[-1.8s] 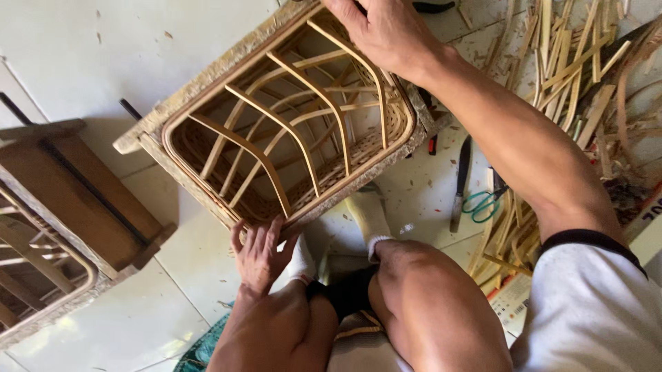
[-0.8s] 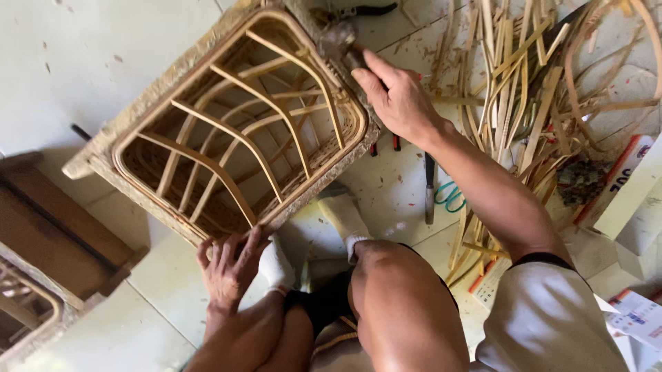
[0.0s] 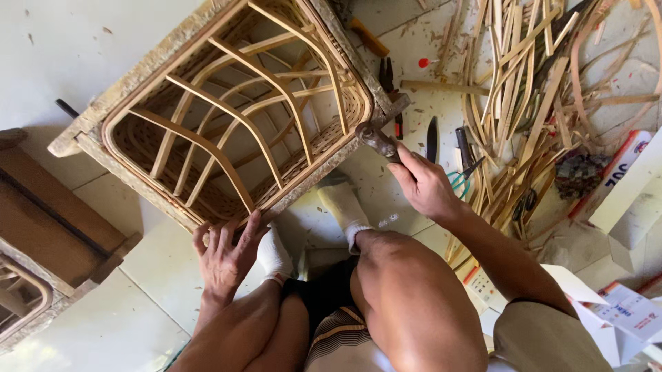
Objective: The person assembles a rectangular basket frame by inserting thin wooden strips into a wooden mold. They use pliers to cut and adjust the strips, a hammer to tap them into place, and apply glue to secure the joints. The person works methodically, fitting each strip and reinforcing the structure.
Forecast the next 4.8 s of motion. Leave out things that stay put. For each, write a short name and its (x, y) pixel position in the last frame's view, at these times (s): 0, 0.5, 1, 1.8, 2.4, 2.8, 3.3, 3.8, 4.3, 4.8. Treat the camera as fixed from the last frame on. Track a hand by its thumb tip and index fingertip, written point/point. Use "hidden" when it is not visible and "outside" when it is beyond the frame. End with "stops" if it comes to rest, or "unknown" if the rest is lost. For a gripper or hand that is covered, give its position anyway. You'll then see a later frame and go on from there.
wooden mold with basket frame: (236, 109) (212, 113) (205, 107) (206, 105) (208, 105) (207, 112) (217, 113) (221, 107) (171, 111) (174, 111)
hammer: (393, 152) (430, 105) (354, 17) (386, 121) (364, 146) (375, 151) (321, 201) (364, 186) (385, 184) (342, 166)
left hand: (263, 230)/(255, 210) (173, 219)/(154, 205) (211, 192)/(175, 178) (221, 213)/(202, 190) (229, 211)/(212, 193) (240, 221)/(214, 195) (225, 216)/(217, 197) (244, 218)/(220, 200) (244, 228)/(213, 214) (261, 226)/(242, 206)
right hand: (395, 167)/(397, 142) (409, 111)/(419, 108) outside (370, 132)/(372, 123) (360, 160)/(359, 143) (368, 164)/(367, 153) (327, 211)/(307, 189) (366, 195)/(356, 173) (398, 222)/(396, 203) (356, 179)/(350, 156)

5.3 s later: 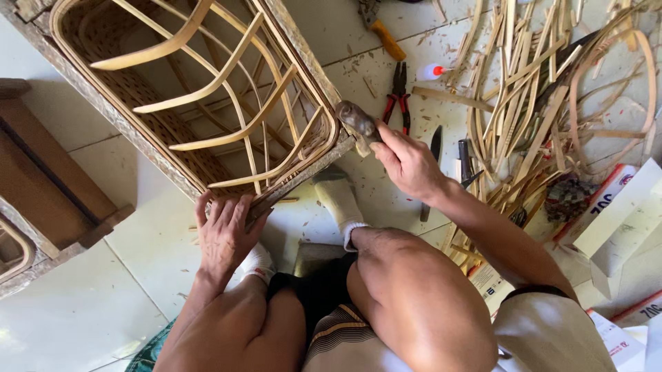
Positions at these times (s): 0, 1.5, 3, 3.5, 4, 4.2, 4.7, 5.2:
wooden mold with basket frame: (197, 88) (208, 86) (208, 85) (209, 90) (217, 95) (215, 95) (213, 82) (206, 98)
hammer: (370, 134) (381, 179) stops
red-handled pliers: (398, 98) (398, 98) (235, 161) (232, 165) (261, 195) (258, 193) (261, 192) (333, 104)
left hand: (264, 212)/(250, 193) (207, 184)/(193, 166) (216, 180)/(199, 160) (218, 181)/(197, 162) (240, 207)/(214, 180) (238, 201)/(214, 176) (240, 198)/(219, 176) (157, 159)/(156, 141)
right hand: (375, 146)/(373, 121) (384, 101)/(415, 85) (280, 160)/(285, 156) (286, 152)/(298, 155) (309, 198)/(319, 193) (301, 200)/(306, 192) (302, 194)/(305, 182) (356, 146)/(351, 136)

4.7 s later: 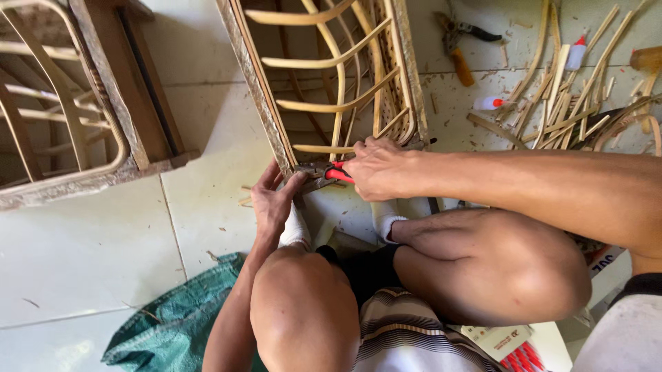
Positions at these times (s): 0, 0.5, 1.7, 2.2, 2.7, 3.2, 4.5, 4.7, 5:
wooden mold with basket frame: (326, 67) (320, 77) (320, 61) (324, 57) (326, 68) (320, 69) (302, 68) stops
red-handled pliers: (333, 172) (429, 108) (304, 91) (310, 93) (410, 10) (413, 38) (431, 148) (435, 146) (451, 128)
left hand: (302, 177)/(284, 154) (248, 120)/(245, 107) (271, 115)/(260, 96) (275, 109)/(263, 89) (243, 102)/(222, 84) (245, 61)/(218, 30) (297, 207)/(318, 186) (296, 205)/(317, 182) (290, 205)/(315, 180)
right hand: (368, 183)/(368, 176) (436, 149)/(426, 142) (337, 108)/(345, 110) (343, 105)/(345, 107) (405, 52)/(395, 58) (410, 72)/(433, 27) (426, 170)/(438, 138) (429, 168)/(439, 138) (435, 151)/(450, 124)

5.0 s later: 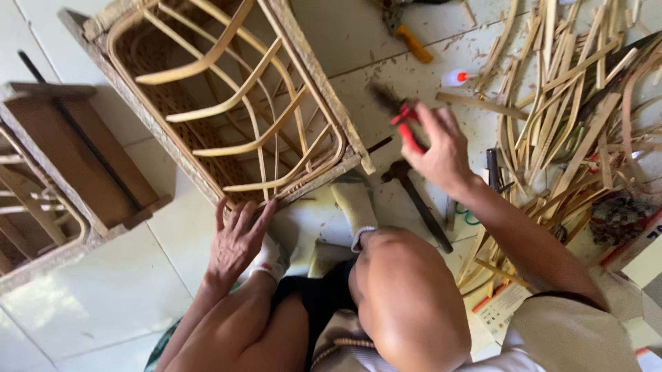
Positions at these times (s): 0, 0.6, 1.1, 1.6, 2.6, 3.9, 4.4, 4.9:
red-handled pliers: (401, 116) (410, 117) (418, 118) stops
small glue bottle with red cap: (454, 77) (454, 77) (454, 77) (454, 54) outside outside outside outside
left hand: (257, 226)/(271, 200) (260, 227)/(273, 203) (263, 234)/(277, 206) (252, 220)/(247, 201) (185, 90)/(128, 74) (181, 91)/(124, 72) (179, 94)/(125, 75) (179, 99)/(127, 80)
right hand: (404, 138)/(412, 106) (414, 141)/(433, 108) (426, 116)/(455, 91) (442, 51)/(453, 43) outside outside outside outside

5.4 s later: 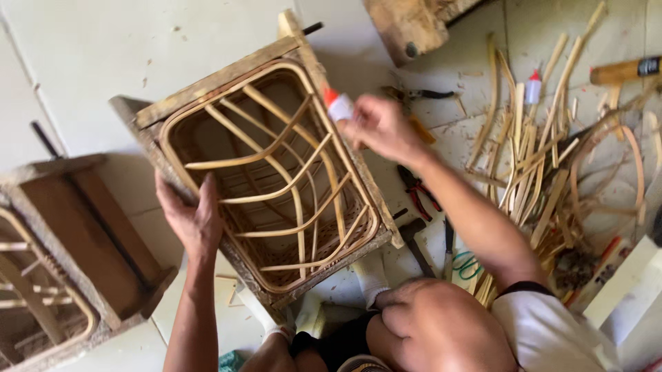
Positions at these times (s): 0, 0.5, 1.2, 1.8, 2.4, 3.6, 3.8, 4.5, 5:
wooden mold with basket frame: (267, 174) (264, 177) (262, 172) (262, 169) (258, 166) (271, 169) (274, 173) (283, 171) (285, 171)
small glue bottle with red cap: (339, 106) (328, 120) (347, 150) (373, 191) (388, 223) (399, 228) (395, 227) (376, 227) (364, 232)
left hand: (209, 179)/(160, 162) (204, 183)/(160, 167) (204, 183)/(159, 167) (205, 179)/(158, 163) (203, 179)/(155, 162) (208, 172)/(161, 150) (228, 215)/(178, 191) (277, 267)/(246, 241) (280, 267)/(244, 242)
right hand: (342, 122)/(345, 114) (332, 126)/(339, 135) (351, 158)/(357, 163) (373, 197)/(379, 204) (385, 229)/(392, 234) (407, 239)/(404, 217) (406, 233)/(400, 216) (389, 229)/(379, 216) (378, 234)/(369, 223)

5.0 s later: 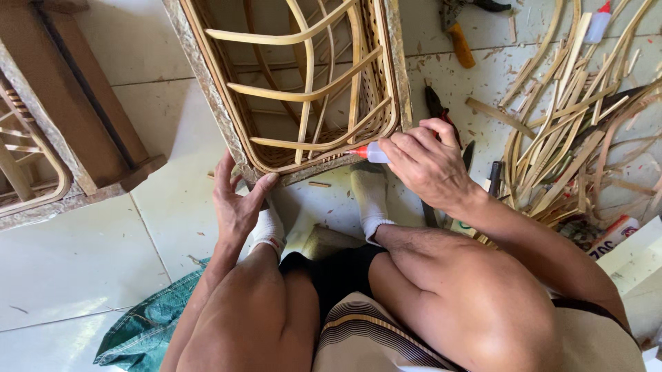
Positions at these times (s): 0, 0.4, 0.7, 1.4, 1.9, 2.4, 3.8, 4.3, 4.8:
wooden mold with basket frame: (295, 70) (300, 72) (307, 69) (310, 63) (305, 55) (309, 46) (313, 46) (310, 43) (305, 38)
small glue bottle with red cap: (374, 152) (354, 156) (349, 160) (320, 165) (279, 116) (240, 112) (197, 6) outside outside
left hand: (273, 177)/(237, 143) (274, 178)/(236, 141) (274, 177)/(236, 140) (273, 177)/(237, 136) (253, 166)/(238, 139) (254, 166)/(239, 140) (260, 173)/(242, 140) stops
right hand: (389, 157)/(383, 140) (371, 160)/(360, 143) (363, 166)/(352, 146) (336, 175)/(325, 152) (293, 100)/(275, 90) (238, 98)/(224, 90) outside outside outside

